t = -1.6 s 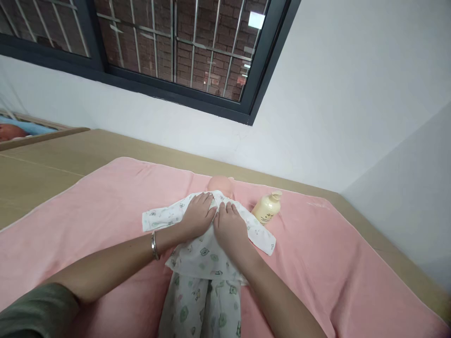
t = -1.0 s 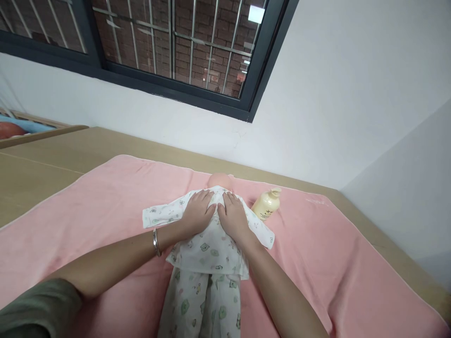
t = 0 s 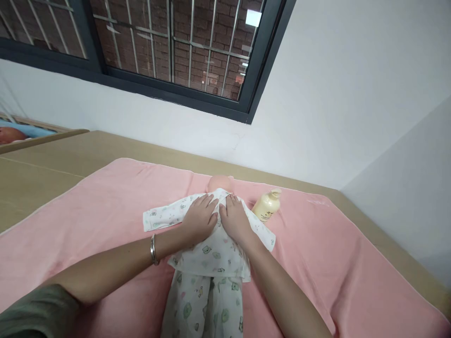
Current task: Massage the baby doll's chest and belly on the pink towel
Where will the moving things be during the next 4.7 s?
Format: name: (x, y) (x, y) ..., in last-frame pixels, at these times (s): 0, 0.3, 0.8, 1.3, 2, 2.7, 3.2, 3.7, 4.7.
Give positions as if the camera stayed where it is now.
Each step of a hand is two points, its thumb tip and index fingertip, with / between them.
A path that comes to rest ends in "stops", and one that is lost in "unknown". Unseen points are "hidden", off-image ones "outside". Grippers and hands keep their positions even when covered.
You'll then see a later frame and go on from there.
left hand: (214, 211)/(218, 200) (213, 204)/(214, 195) (212, 203)/(213, 195) (213, 207)/(216, 198) (212, 202)/(215, 195) (212, 200)/(213, 193) (214, 202)/(216, 196) (214, 208)/(216, 198) (213, 202)/(214, 193)
right hand: (222, 203)/(225, 195) (219, 208)/(220, 198) (217, 210)/(219, 199) (220, 207)/(223, 197) (221, 205)/(221, 195) (215, 212)/(219, 199) (220, 206)/(225, 196) stops

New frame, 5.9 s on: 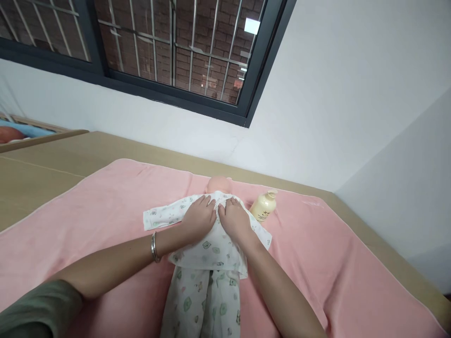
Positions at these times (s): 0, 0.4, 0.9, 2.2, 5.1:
left hand: (213, 210)/(216, 202) (213, 206)/(217, 197) (212, 203)/(215, 195) (208, 203)/(210, 195) unknown
right hand: (221, 203)/(227, 199) (220, 207)/(221, 205) (218, 210)/(218, 201) (217, 204)/(216, 194) unknown

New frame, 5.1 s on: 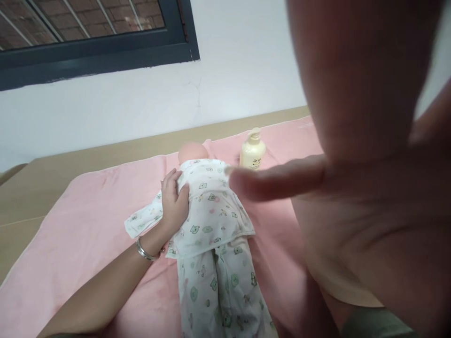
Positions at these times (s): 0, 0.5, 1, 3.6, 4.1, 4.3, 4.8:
baby doll in white patterned pajamas: hidden (201, 220) (183, 226) stops

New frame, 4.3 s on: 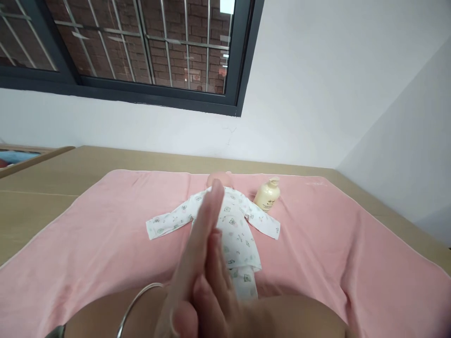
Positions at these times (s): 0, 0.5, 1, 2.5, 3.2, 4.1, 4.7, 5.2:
baby doll in white patterned pajamas: (229, 235) (229, 235) (218, 237) stops
left hand: (203, 290)/(194, 204) (213, 190)/(214, 176) (208, 195)/(211, 187) (216, 201)/(217, 193) (214, 196)/(211, 192) (216, 195)/(214, 199) (217, 200)/(214, 194) (218, 202)/(216, 195)

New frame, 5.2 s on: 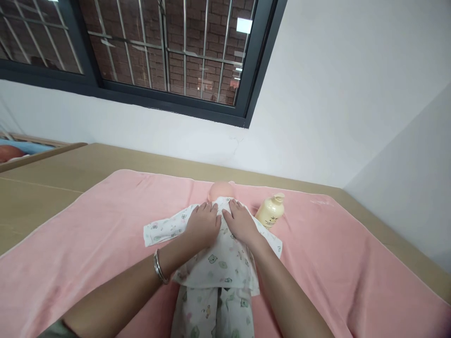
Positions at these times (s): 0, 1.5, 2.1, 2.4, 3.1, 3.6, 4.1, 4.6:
right hand: (224, 209)/(228, 201) (222, 208)/(227, 200) (221, 210)/(223, 211) (224, 206)/(226, 202) (225, 206)/(227, 201) (223, 210)/(223, 207) (225, 209)/(227, 200) (223, 213)/(222, 211)

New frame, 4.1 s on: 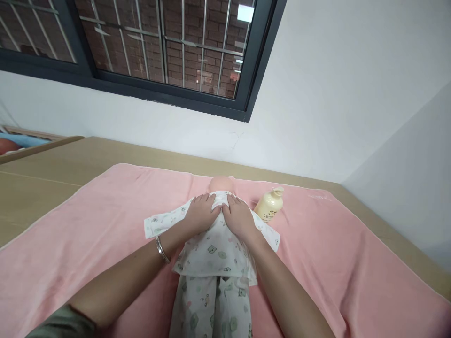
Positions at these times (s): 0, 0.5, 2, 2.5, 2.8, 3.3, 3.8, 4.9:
left hand: (218, 204)/(216, 199) (216, 203)/(216, 195) (214, 200)/(216, 196) (215, 208)/(217, 211) (215, 206)/(216, 205) (214, 204)/(215, 205) (214, 199)/(217, 199) (215, 200)/(218, 190)
right hand: (224, 203)/(227, 194) (223, 206)/(222, 204) (222, 210)/(221, 208) (223, 209)/(222, 203) (223, 207)/(222, 200) (218, 211)/(220, 199) (224, 203)/(223, 190) (237, 197)/(234, 185)

